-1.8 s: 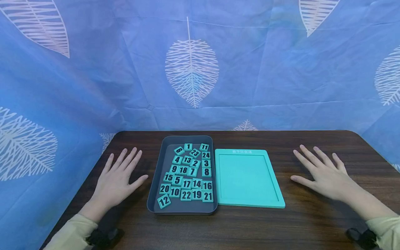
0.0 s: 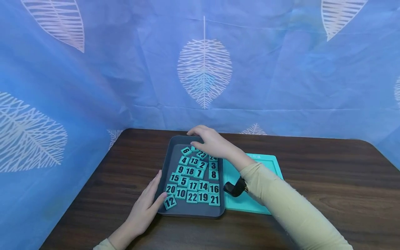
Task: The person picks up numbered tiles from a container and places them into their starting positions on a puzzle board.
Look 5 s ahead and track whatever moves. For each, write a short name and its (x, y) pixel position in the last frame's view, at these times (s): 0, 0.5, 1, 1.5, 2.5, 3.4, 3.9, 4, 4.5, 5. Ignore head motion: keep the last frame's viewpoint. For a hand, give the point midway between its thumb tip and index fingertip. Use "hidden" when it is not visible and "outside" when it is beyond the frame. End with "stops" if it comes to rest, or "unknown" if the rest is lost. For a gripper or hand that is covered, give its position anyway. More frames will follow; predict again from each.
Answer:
teal tile numbered 1: (194, 149) (194, 149) (196, 148) (193, 150) (189, 145) (203, 143) (227, 150) (230, 152) (232, 159) (231, 160)
right hand: (194, 140) (195, 141) (196, 147) (196, 148) (192, 145) (205, 143) (230, 150) (233, 153) (236, 159) (235, 160)

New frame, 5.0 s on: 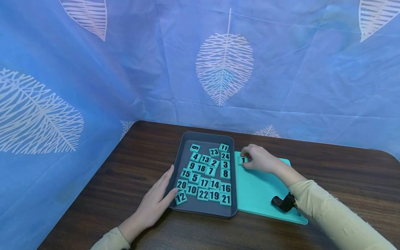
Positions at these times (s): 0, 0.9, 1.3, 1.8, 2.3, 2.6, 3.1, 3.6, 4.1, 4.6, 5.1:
teal tile numbered 2: (214, 162) (214, 162) (214, 162) (214, 162) (214, 162) (214, 162) (215, 163) (215, 163) (215, 163) (220, 156) (238, 152)
right hand: (247, 161) (245, 161) (244, 161) (242, 158) (224, 158) (218, 162) (218, 163) (218, 164) (218, 164) (224, 156) (242, 153)

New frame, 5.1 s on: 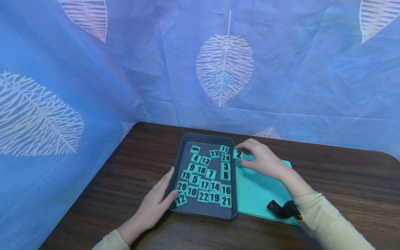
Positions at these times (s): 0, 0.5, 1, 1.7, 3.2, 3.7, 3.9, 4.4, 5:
teal tile numbered 2: (239, 154) (252, 158) (254, 163) (253, 164) hidden hidden hidden hidden hidden
teal tile numbered 3: (226, 167) (226, 167) (226, 167) (226, 167) (226, 166) (225, 167) (225, 167) (225, 167) (237, 156)
right hand: (242, 155) (257, 158) (259, 163) (258, 164) (228, 166) (228, 166) (228, 166) (226, 166) (239, 157)

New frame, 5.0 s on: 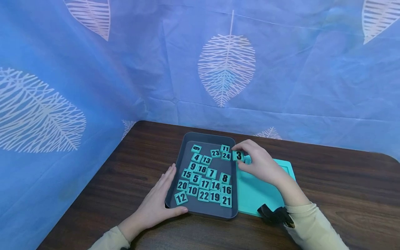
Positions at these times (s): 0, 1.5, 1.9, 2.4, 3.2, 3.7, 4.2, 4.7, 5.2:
teal tile numbered 3: (238, 156) (264, 166) stops
right hand: (240, 157) (267, 167) (266, 166) (263, 164) (254, 162) (249, 164) (234, 159) (196, 147) (198, 158)

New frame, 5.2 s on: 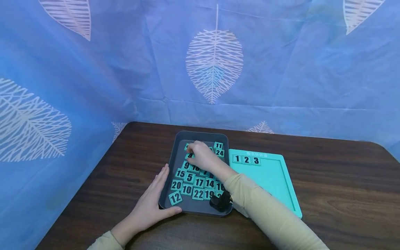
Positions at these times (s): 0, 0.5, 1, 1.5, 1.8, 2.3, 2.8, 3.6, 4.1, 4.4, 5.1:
teal tile numbered 4: (189, 157) (190, 157) (200, 145) (247, 152) (263, 158) (266, 162) stops
right hand: (191, 156) (194, 157) (205, 146) (252, 152) (267, 158) (271, 163) (266, 160) (210, 157) (193, 175) (191, 179) (191, 180)

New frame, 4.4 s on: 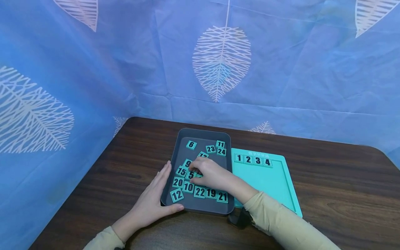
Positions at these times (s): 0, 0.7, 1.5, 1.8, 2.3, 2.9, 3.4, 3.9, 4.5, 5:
teal tile numbered 5: (191, 175) (191, 176) (224, 160) (257, 158) (278, 162) stops
right hand: (193, 176) (193, 177) (226, 161) (260, 159) (280, 162) (281, 164) (278, 161) (252, 146) (201, 137) (187, 140)

